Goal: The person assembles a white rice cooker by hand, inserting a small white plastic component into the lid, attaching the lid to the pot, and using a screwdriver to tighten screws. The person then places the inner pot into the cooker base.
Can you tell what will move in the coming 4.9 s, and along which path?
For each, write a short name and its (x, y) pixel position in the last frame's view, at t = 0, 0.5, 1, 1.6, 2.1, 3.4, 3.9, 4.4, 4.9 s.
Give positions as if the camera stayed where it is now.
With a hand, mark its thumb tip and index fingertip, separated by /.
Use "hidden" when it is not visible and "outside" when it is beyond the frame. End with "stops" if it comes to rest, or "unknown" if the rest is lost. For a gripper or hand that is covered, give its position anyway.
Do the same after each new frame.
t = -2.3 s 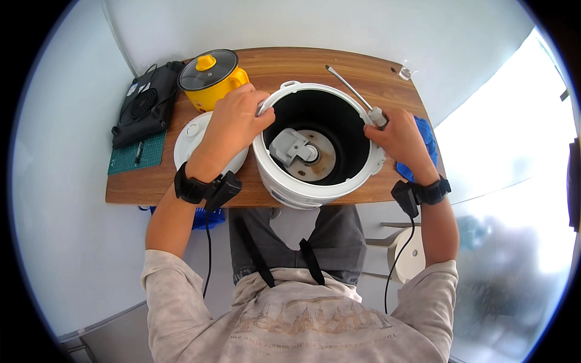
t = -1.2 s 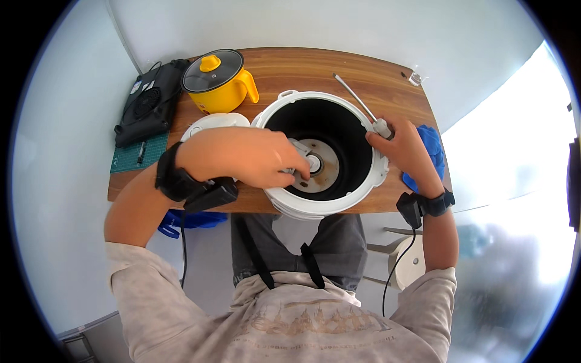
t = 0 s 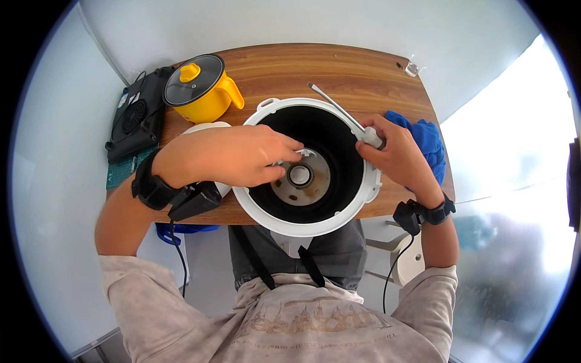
white rice cooker lid: (205, 150) (205, 150) (205, 150) (205, 150) (205, 150) (203, 166) (200, 167) (192, 166) (183, 153)
small white plastic component: (296, 155) (285, 161) (284, 160) (298, 156) (300, 156) (290, 183) stops
screwdriver with white handle: (357, 125) (357, 125) (358, 125) (359, 123) (359, 124) (365, 118) stops
left hand: (281, 170)/(295, 160) (272, 149)/(277, 144) (277, 152)/(277, 146) (285, 153)/(276, 143) (283, 160)/(273, 148) (197, 165)/(190, 147) (191, 165)/(187, 148) (175, 161)/(174, 147) (162, 149)/(162, 132)

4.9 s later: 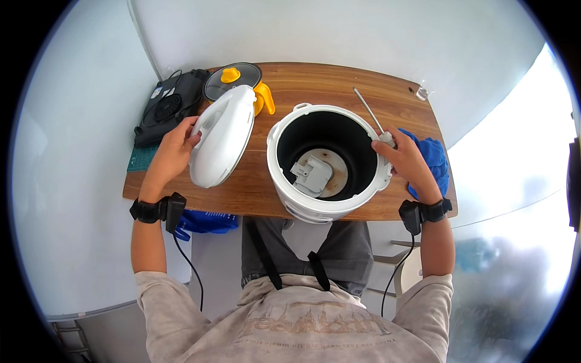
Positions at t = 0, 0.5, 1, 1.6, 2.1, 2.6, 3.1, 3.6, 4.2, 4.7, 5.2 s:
white rice cooker body: (328, 162) (326, 163) (335, 176) (335, 180) (335, 180) (337, 181) (337, 181) (337, 182) (338, 182) (333, 182) (321, 180)
white rice cooker lid: (223, 136) (253, 119) (317, 134) (336, 146) (341, 150) (346, 153) (345, 154) (345, 155) (345, 154) (339, 152) (331, 147)
screwdriver with white handle: (379, 126) (383, 126) (399, 135) (398, 148) (392, 152) (389, 153) (388, 154) (388, 154) (388, 154) (399, 148) (405, 140)
left hand: (200, 133)/(201, 119) (218, 109)/(225, 88) (274, 111)/(292, 89) (297, 119)/(322, 105) (305, 121)/(328, 106) (311, 124)/(333, 107) (305, 123)/(333, 108) (302, 125)/(334, 111) (302, 120)/(333, 109) (304, 119)/(301, 87) (258, 140)/(271, 136)
right hand: (374, 144)/(376, 140) (376, 138)/(375, 144) (390, 150)/(387, 150) (392, 170)/(385, 160) (387, 172)/(381, 157) (383, 175)/(382, 161) (383, 175)/(381, 159) (382, 174)/(380, 158) (382, 175)/(380, 157) (387, 171)/(386, 150) (389, 152)/(383, 139)

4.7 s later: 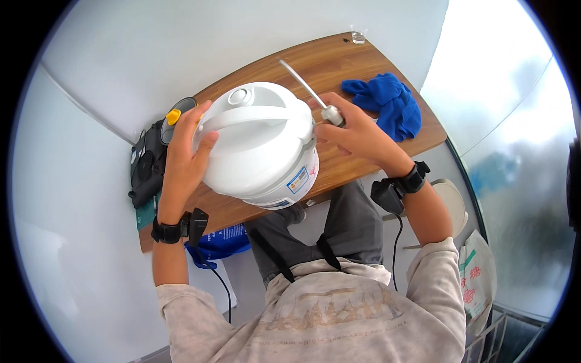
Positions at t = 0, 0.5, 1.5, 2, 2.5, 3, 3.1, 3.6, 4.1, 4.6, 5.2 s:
white rice cooker body: (276, 165) (269, 168) (266, 139) (265, 129) stops
white rice cooker lid: (254, 139) (253, 135) (256, 101) (253, 91) stops
screwdriver with white handle: (320, 103) (322, 92) (321, 58) (308, 57) (303, 55) (301, 54) (302, 55) (304, 55) (304, 57) stops
left hand: (214, 129)/(205, 104) (198, 161)/(216, 151) (212, 110)/(211, 106) (210, 92)/(217, 80) (211, 89)/(218, 81) (210, 92)/(217, 83) (210, 92)/(217, 83) (209, 94)/(215, 83) (210, 93)/(214, 82) (206, 88)/(215, 79) (206, 88)/(216, 79)
right hand: (315, 132)/(313, 111) (307, 113)/(307, 103) (305, 69)/(305, 65) (293, 68)/(297, 65) stops

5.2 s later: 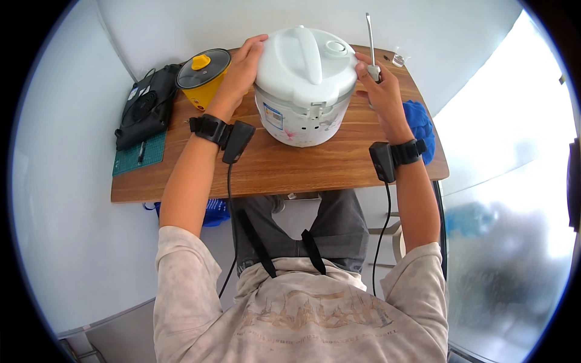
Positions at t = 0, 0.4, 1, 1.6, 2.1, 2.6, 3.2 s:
left hand: (259, 43)/(268, 40) (262, 42)/(270, 40) (256, 44)/(265, 41) (262, 49)/(264, 44) (261, 49)/(264, 43) (268, 46)/(268, 36) (307, 44)/(304, 33)

